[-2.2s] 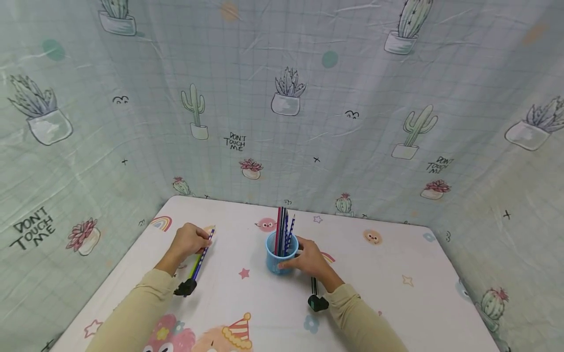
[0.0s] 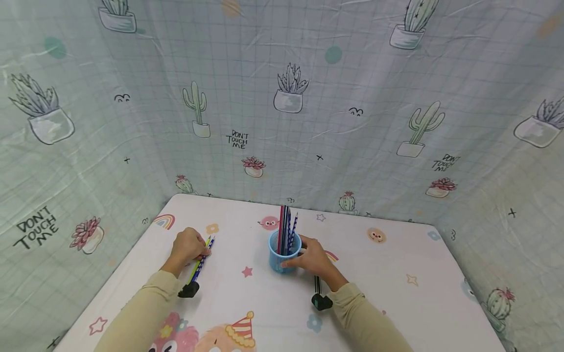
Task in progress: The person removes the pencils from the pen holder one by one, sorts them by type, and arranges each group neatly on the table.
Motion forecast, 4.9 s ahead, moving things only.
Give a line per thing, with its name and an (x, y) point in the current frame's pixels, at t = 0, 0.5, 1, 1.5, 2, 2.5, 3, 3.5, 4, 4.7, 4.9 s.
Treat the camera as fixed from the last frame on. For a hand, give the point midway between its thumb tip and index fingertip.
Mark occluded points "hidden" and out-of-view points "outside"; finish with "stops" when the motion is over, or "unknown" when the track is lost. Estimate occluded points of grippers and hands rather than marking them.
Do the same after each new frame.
dark striped pencil with eraser: hidden hidden hidden hidden hidden hidden hidden (292, 229) (293, 227) (303, 201) (309, 193)
left hand: (204, 252) (203, 253) (205, 250) (221, 239) (256, 240) (278, 240) (287, 241) stops
right hand: (282, 251) (282, 251) (281, 251) (281, 251) (281, 250) (290, 243) (296, 222) (290, 208) (292, 202) (313, 173) (322, 165)

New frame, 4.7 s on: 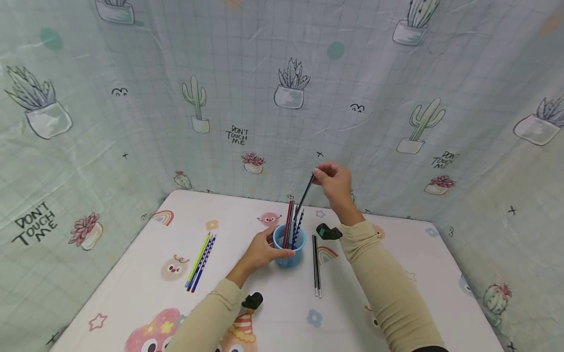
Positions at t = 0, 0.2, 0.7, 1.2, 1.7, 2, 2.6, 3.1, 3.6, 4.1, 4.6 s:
dark striped pencil with eraser: (303, 198) (309, 190) (324, 195) (331, 214) (330, 225) (330, 233) (330, 241) (329, 246) (328, 254) (326, 259) (323, 262)
right hand: (313, 170) (322, 162) (339, 162) (334, 180) (329, 194) (328, 200) (328, 210) (327, 213) (325, 221) (324, 226) (322, 231)

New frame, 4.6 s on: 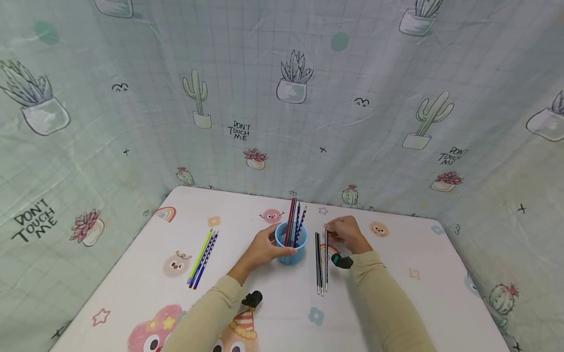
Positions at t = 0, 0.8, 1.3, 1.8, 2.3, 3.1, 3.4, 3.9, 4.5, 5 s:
dark striped pencil with eraser: (326, 260) (322, 264) (323, 265) (323, 265) (324, 275) stops
left hand: (290, 238) (290, 239) (290, 238) (290, 239) (291, 238) (291, 239) (291, 238) (287, 231) (294, 221) (299, 217)
right hand: (325, 228) (321, 236) (321, 237) (321, 238) (322, 238) (299, 242) (290, 241) stops

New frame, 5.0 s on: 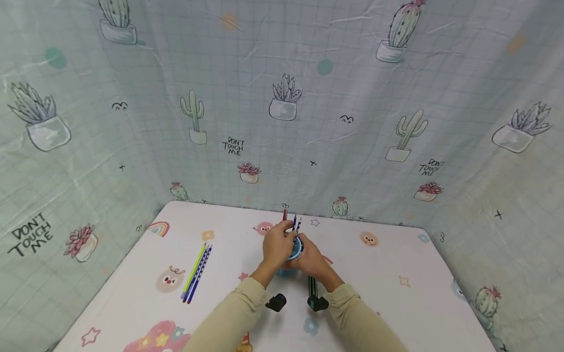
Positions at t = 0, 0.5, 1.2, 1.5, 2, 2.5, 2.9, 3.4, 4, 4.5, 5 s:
blue pencil with white dots: (293, 234) (293, 239) (286, 220) (280, 218) (259, 221) (243, 231) (235, 238) (230, 245) (220, 252) (211, 258) (208, 263)
left hand: (292, 226) (294, 226) (288, 201) (280, 201) (259, 204) (244, 213) (236, 219) (232, 226) (221, 234) (216, 240) (212, 246)

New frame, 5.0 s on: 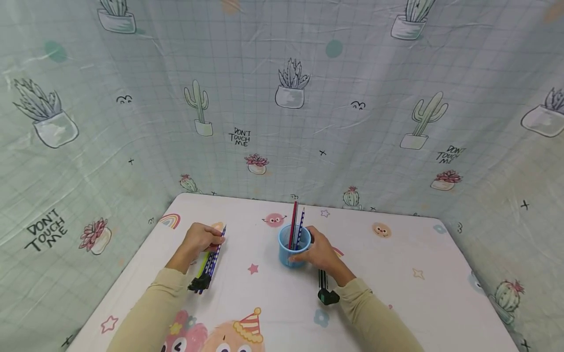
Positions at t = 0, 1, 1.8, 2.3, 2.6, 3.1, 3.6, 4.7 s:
left hand: (221, 239) (216, 251) (217, 247) (245, 241) (269, 236) (289, 237) stops
right hand: (293, 246) (293, 246) (293, 246) (293, 246) (292, 246) (292, 245) (292, 245) (298, 202)

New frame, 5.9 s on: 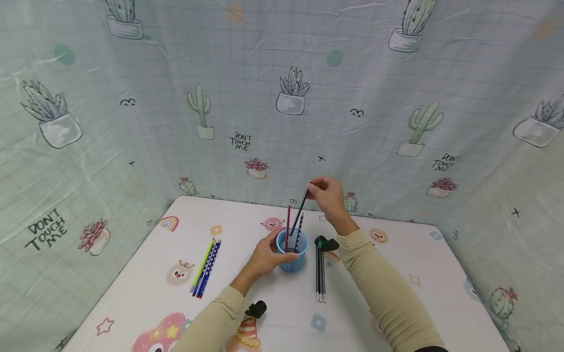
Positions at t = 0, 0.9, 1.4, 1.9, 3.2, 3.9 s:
black pencil with eraser: (299, 213) (329, 217) (332, 231) (331, 240) (331, 263) (327, 268)
right hand: (307, 185) (331, 183) (331, 197) (331, 207) (327, 230) (326, 238)

